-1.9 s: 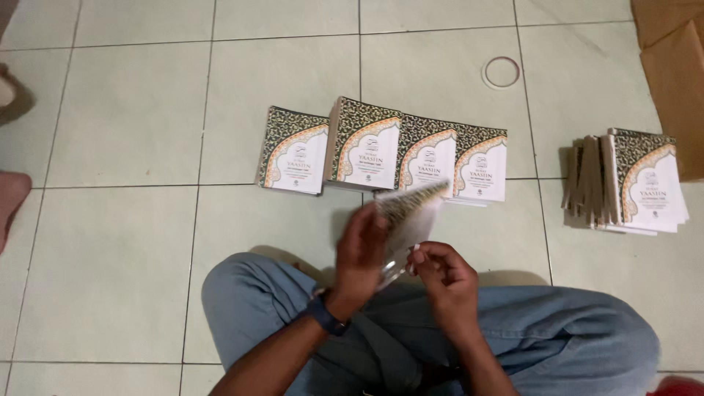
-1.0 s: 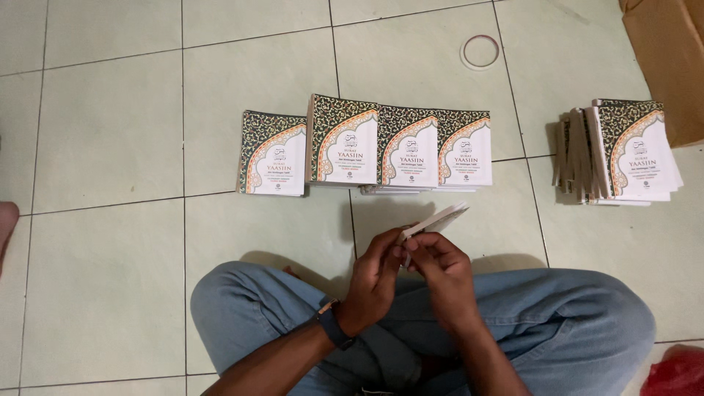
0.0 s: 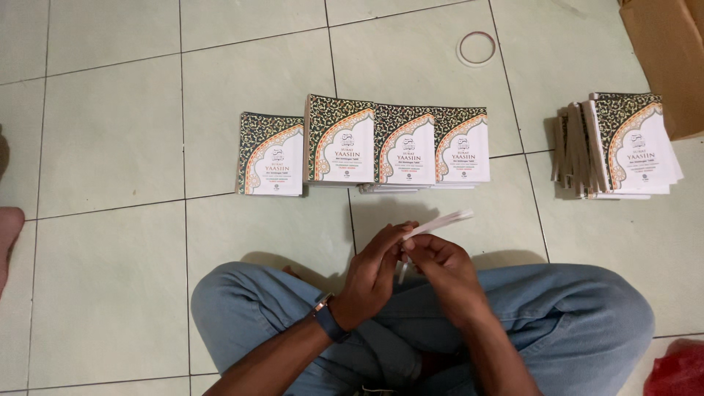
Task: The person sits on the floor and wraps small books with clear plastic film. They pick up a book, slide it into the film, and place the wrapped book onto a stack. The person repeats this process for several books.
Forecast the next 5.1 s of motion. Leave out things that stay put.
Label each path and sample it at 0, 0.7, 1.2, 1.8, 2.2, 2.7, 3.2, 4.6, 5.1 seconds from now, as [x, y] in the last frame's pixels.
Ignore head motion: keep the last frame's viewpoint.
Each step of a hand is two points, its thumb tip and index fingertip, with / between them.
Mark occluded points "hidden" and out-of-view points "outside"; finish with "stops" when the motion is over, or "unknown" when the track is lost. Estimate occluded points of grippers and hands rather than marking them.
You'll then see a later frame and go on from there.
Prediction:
Yaasiin booklet with patterned cover: [433, 228] [420, 220] [417, 212] [393, 206] [366, 196] [359, 194] [366, 195] [366, 195] [389, 188]
thin roll of white tape: [403, 268] hidden hidden hidden [383, 306] [385, 301] [384, 298] [380, 291] [398, 273]
left hand: [393, 253]/[412, 234] [400, 248]/[397, 221] [387, 240]/[390, 219] [347, 220]/[348, 205] [309, 202]/[309, 188] [301, 196]/[303, 183] [307, 201]/[311, 187] [296, 199]/[302, 187] [388, 235]/[382, 217]
right hand: [409, 249]/[403, 253] [398, 248]/[399, 248] [385, 259]/[382, 265] [370, 264]/[361, 269] [371, 267]/[364, 276] [372, 269]/[367, 285] [367, 264]/[363, 279] [365, 267]/[366, 278] [388, 254]/[393, 267]

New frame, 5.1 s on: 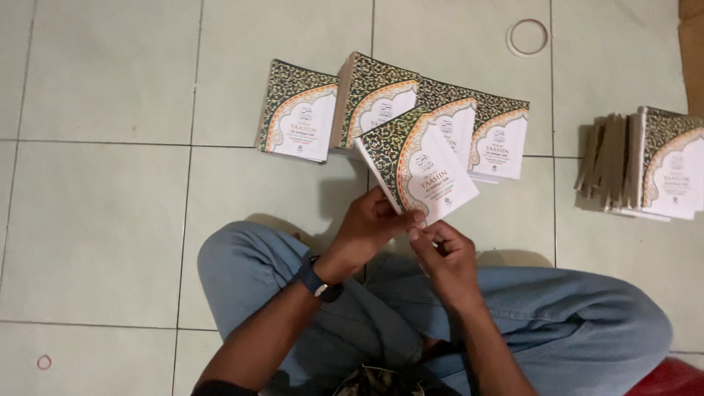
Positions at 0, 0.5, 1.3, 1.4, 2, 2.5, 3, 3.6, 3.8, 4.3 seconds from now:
Yaasiin booklet with patterned cover: [417, 168] [395, 158] [386, 158] [400, 152] outside [675, 158] stops
Yaasiin booklet with patterned cover: [299, 111] [299, 111] [299, 111] [299, 111] [299, 111] [299, 111] [299, 111] [291, 109] [259, 75] [289, 110]
thin roll of white tape: [422, 257] [450, 239] [456, 227] [439, 230] [416, 232] [398, 233] [395, 239] [395, 238] [404, 238] outside
left hand: [427, 216]/[417, 197] [424, 215]/[409, 203] [418, 210]/[398, 199] [424, 213]/[406, 200] outside [453, 124]/[458, 110] [249, 110]/[254, 122] [262, 112]/[259, 96] [242, 88]/[229, 81] [273, 126]/[265, 128]
right hand: [414, 236]/[417, 250] [421, 232]/[420, 233] [446, 213]/[446, 210] [428, 224]/[426, 219] [409, 229]/[409, 229] [389, 233]/[384, 232] [389, 243]/[384, 233] [387, 241]/[385, 232] [397, 238]/[386, 226] outside

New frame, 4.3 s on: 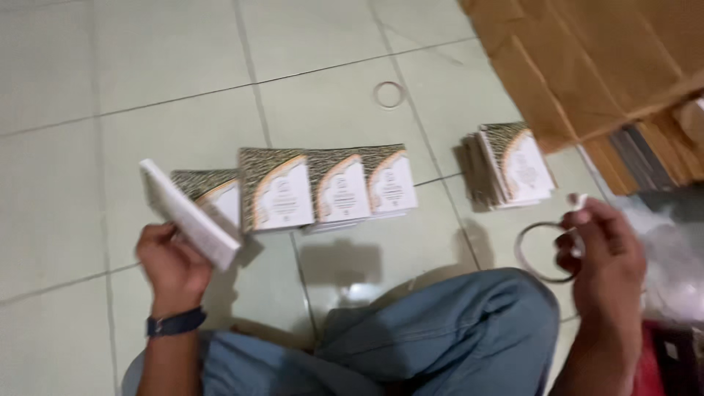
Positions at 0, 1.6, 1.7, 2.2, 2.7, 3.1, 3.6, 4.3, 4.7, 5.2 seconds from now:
Yaasiin booklet with patterned cover: [517, 162] [553, 161] [528, 167] stops
Yaasiin booklet with patterned cover: [191, 215] [241, 214] [244, 216] [303, 201] [348, 245] [356, 243] [372, 244] [373, 242] [378, 245] [370, 247]
thin roll of white tape: [548, 252] [567, 202] [541, 226] [480, 221] [343, 282] [356, 291] [371, 300] stops
left hand: [176, 234]/[170, 237] [206, 220]/[206, 211] [207, 222]/[208, 212] [272, 223]/[253, 211] [335, 264]/[325, 276] [340, 274]/[338, 270] [343, 281]/[352, 258] [344, 283]/[353, 257] [346, 281]/[358, 252] [345, 281]/[349, 266]
right hand: [569, 222]/[571, 213] [578, 193]/[582, 196] [553, 210]/[561, 212] [491, 224]/[486, 212] [354, 284]/[354, 257] [350, 280]/[349, 277] [355, 274]/[350, 276] [354, 275]/[349, 279] [357, 278]/[354, 285] [359, 279]/[350, 280]

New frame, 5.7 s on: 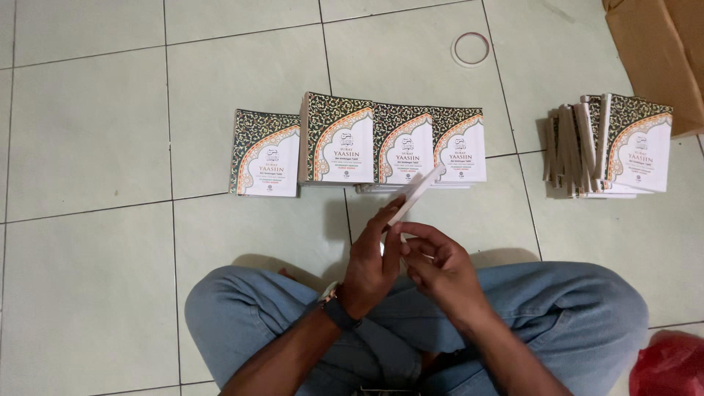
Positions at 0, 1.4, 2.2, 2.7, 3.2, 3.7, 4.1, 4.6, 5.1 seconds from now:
Yaasiin booklet with patterned cover: [411, 202] [371, 178] [376, 184] [379, 185] [380, 186] [380, 182] [394, 176] [402, 177] [381, 169]
thin roll of white tape: hidden [389, 313] [399, 302] [396, 301] [396, 302] [390, 296] [402, 283] [414, 274] [417, 268]
left hand: [395, 231]/[396, 209] [316, 188]/[326, 190] [314, 190]/[327, 193] [312, 189]/[326, 191] [313, 188]/[327, 192] [311, 187]/[321, 181] [350, 198]/[343, 179] [405, 242]/[394, 214] [401, 235]/[382, 215]
right hand: [405, 259]/[404, 229] [390, 270]/[376, 261] [386, 260]/[379, 262] [385, 259]/[380, 266] [384, 259]/[381, 266] [389, 257]/[387, 261] [402, 252]/[404, 256] [410, 243]/[410, 249] [408, 244]/[409, 241]

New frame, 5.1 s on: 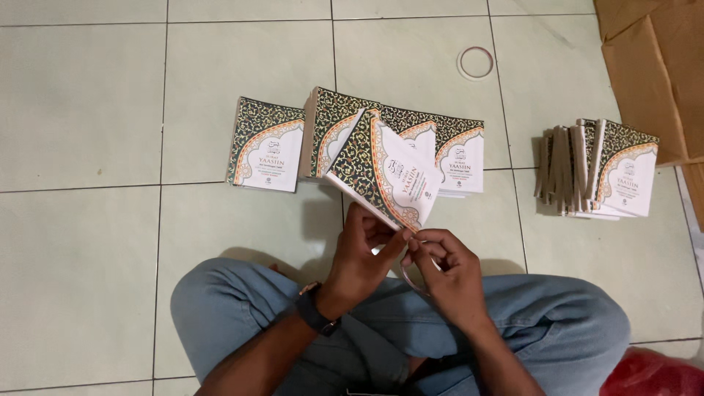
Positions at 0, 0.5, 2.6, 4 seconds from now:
Yaasiin booklet with patterned cover: [385, 172] [385, 180] [628, 169] [628, 169]
thin roll of white tape: [419, 274] [433, 263] hidden hidden
left hand: [408, 240]/[389, 218] [414, 249]/[388, 216] [418, 165]/[423, 163] [238, 140]/[237, 139]
right hand: [413, 249]/[412, 246] [416, 258]/[413, 257] [373, 256]/[371, 253] [374, 271]/[366, 266]

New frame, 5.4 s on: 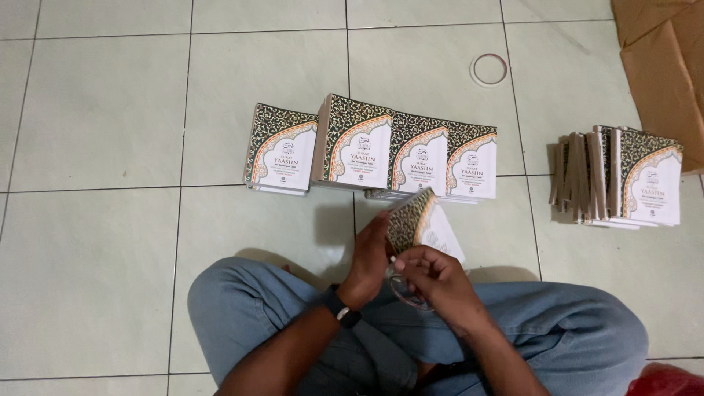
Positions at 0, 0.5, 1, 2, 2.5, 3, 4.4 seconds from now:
thin roll of white tape: [408, 287] [414, 269] [414, 278] [423, 297] [424, 299] [424, 297] [426, 292]
left hand: [385, 223]/[398, 232] [392, 226]/[402, 211] [395, 219]/[412, 207] [401, 228]/[420, 218] [398, 224]/[417, 234] [402, 225]/[417, 241] [410, 243]/[424, 236]
right hand: [403, 274]/[400, 271] [411, 257]/[409, 251] [418, 251]/[413, 247] [411, 260]/[407, 252] [405, 258]/[402, 252] [405, 258]/[405, 251] [410, 254]/[402, 257]

